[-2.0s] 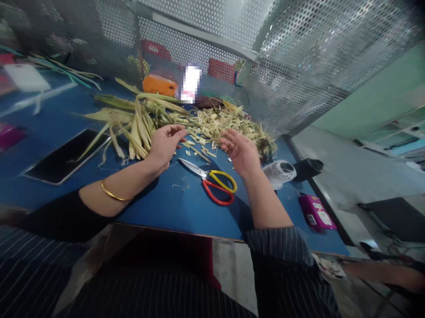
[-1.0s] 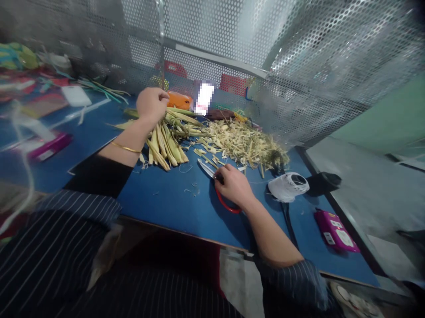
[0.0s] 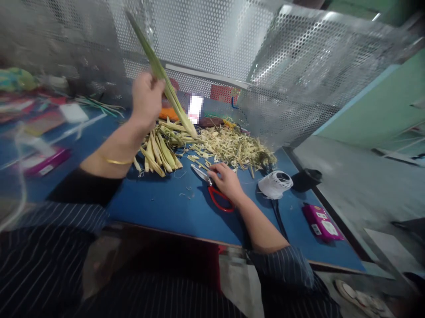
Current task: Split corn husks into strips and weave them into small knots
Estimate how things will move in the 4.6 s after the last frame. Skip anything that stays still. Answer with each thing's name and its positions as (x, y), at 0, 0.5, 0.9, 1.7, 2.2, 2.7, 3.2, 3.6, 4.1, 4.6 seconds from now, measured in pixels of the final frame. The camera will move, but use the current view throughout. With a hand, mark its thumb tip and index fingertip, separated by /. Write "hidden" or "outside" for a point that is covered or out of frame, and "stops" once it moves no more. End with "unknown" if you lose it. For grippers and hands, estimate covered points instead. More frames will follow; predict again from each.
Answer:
scissors with red and yellow handles: (210, 183) (210, 183) (210, 183) (210, 183) (212, 184) (218, 169) (218, 175) (218, 177) (217, 177) (219, 180)
wide green corn husk: (164, 81) (192, 145) (197, 140) (203, 166) (192, 149) (189, 142) (197, 159) (198, 159) (199, 160) (201, 163)
left hand: (165, 82)/(167, 82) (191, 141)/(189, 144) (200, 165)/(199, 163) (198, 167)/(194, 169) (191, 155)/(188, 159) (186, 149)/(185, 152) (198, 162)/(195, 167) (200, 165)/(195, 168) (199, 163)/(194, 171) (201, 165)/(196, 173)
right hand: (210, 171)/(209, 171) (195, 167)/(194, 167) (202, 164)/(203, 166) (214, 160)/(212, 162) (225, 196)/(218, 178) (217, 182)/(220, 169) (214, 186)/(218, 172) (214, 184)/(216, 177) (212, 183)/(215, 178) (213, 182)/(216, 184)

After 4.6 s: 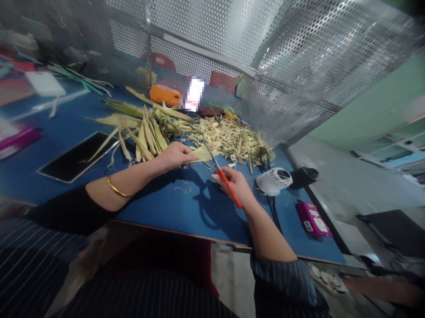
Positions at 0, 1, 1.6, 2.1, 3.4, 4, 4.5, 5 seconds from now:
scissors with red and yellow handles: (222, 176) (226, 171) (227, 156) (229, 156) (229, 170) (229, 160) (219, 153) (228, 164)
wide green corn husk: (200, 155) (187, 137) (186, 131) (183, 128) (180, 123) (185, 132) (183, 142) (180, 135)
left hand: (200, 157)/(194, 165) (180, 140)/(182, 136) (180, 134)/(181, 133) (178, 132)/(179, 132) (175, 127)/(177, 128) (180, 137)/(179, 141) (178, 142)/(176, 146) (174, 136)/(171, 141)
right hand: (212, 177)/(215, 178) (218, 177)/(220, 169) (222, 160)/(224, 164) (223, 158)/(222, 162) (222, 174)/(225, 171) (221, 161)/(225, 164) (212, 155)/(218, 157) (222, 167)/(224, 167)

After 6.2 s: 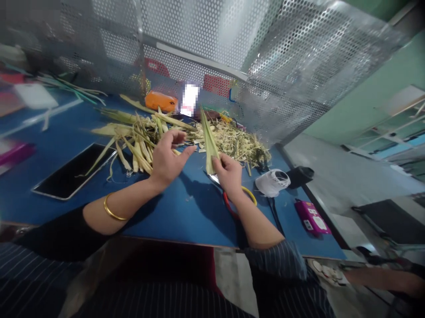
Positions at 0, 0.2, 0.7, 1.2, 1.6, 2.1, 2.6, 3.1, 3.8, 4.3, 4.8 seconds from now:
wide green corn husk: (210, 146) (200, 152) (200, 152) (199, 152) (199, 152) (200, 156) (184, 152) (182, 144) (186, 147) (201, 151) (198, 153)
pale corn husk strip: hidden hidden hidden hidden hidden hidden (209, 159) (199, 156) (207, 159) hidden hidden
left hand: (197, 149)/(190, 138) (208, 163)/(201, 162) (201, 159)/(197, 161) (201, 161)/(199, 162) (201, 162)/(201, 165) (199, 164)/(199, 165) (187, 156)/(186, 153) (200, 156)/(192, 159) (195, 149)/(193, 155) (204, 158)/(204, 159) (206, 159)/(202, 160)
right hand: (214, 159)/(215, 169) (206, 165)/(208, 170) (208, 160)/(206, 168) (208, 163)/(207, 171) (208, 165)/(208, 166) (209, 163)/(210, 167) (216, 161)/(216, 164) (210, 168)/(210, 173) (209, 165)/(209, 172) (194, 176)/(199, 182) (203, 169)/(203, 178)

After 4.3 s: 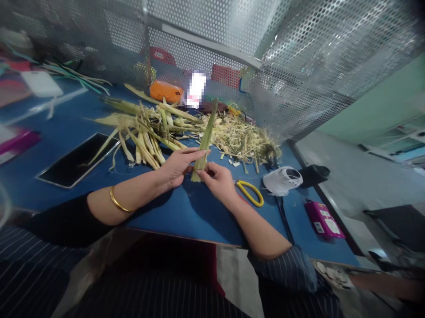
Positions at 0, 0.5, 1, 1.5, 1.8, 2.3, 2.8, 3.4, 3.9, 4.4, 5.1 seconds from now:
wide green corn husk: (205, 144) (202, 146) (207, 147) (207, 148) (207, 146) (207, 147) (200, 148) (202, 152) (200, 152) (203, 147) (206, 141)
left hand: (208, 151)/(208, 152) (210, 153)/(206, 154) (204, 161)/(201, 150) (205, 162)/(207, 152) (206, 162)/(209, 154) (212, 163)/(207, 159) (212, 164)/(209, 160) (203, 164)/(207, 158) (196, 158)/(199, 154) unknown
right hand: (197, 170)/(203, 177) (207, 164)/(207, 173) (212, 161)/(211, 169) (217, 160)/(215, 158) (215, 162)/(214, 160) (210, 166)/(209, 168) (207, 166)/(205, 167) (211, 162)/(213, 167) (223, 155)/(221, 157) (248, 147)/(238, 157) (218, 158)/(225, 159)

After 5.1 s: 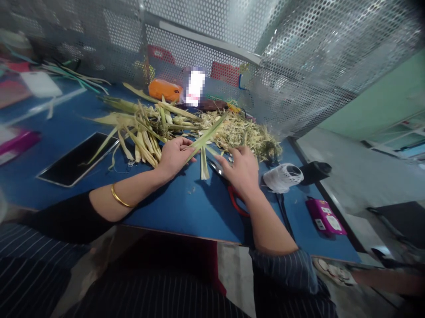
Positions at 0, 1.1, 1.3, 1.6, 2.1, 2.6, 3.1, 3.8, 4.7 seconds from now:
wide green corn husk: (205, 139) (228, 148) (226, 149) (217, 151) (218, 155) (227, 154) (199, 152) (206, 153) (221, 145)
tapered corn husk strip: hidden hidden hidden hidden (201, 150) (198, 120) (204, 131) (198, 138) (207, 146)
left hand: (199, 148)/(194, 147) (209, 164)/(209, 162) (208, 161)/(206, 159) (212, 159)/(207, 162) (200, 147)/(197, 149) (199, 136)/(195, 150) (216, 161)/(203, 163) (207, 151)/(200, 152) (213, 167)/(207, 170)
right hand: (217, 156)/(224, 156) (216, 158)/(217, 164) (213, 158)/(213, 161) (215, 156)/(214, 164) (225, 152)/(225, 164) (231, 152)/(231, 163) (210, 164)/(212, 172) (204, 170)/(208, 163) (218, 157)/(222, 162)

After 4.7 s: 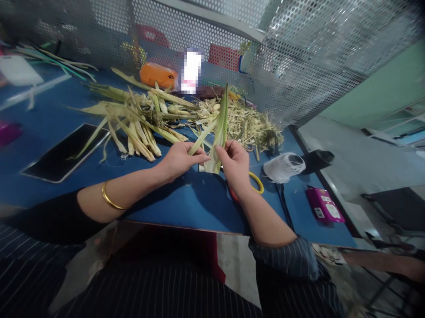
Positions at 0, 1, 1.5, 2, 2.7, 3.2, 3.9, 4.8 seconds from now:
wide green corn husk: (220, 134) (223, 126) (259, 114) (230, 121) (197, 136) (198, 139) (201, 133) (224, 146)
tapered corn husk strip: (205, 135) (143, 86) (158, 93) (171, 99) (202, 120) (200, 121) (220, 147) (214, 138)
left hand: (211, 158)/(205, 161) (168, 105)/(160, 113) unknown
right hand: (216, 147)/(220, 153) (239, 141)/(239, 144) (254, 132)/(255, 137) (234, 138)/(232, 145) (213, 147)/(210, 158) (209, 158)/(208, 157) (212, 152)/(214, 160) (212, 155)/(213, 146)

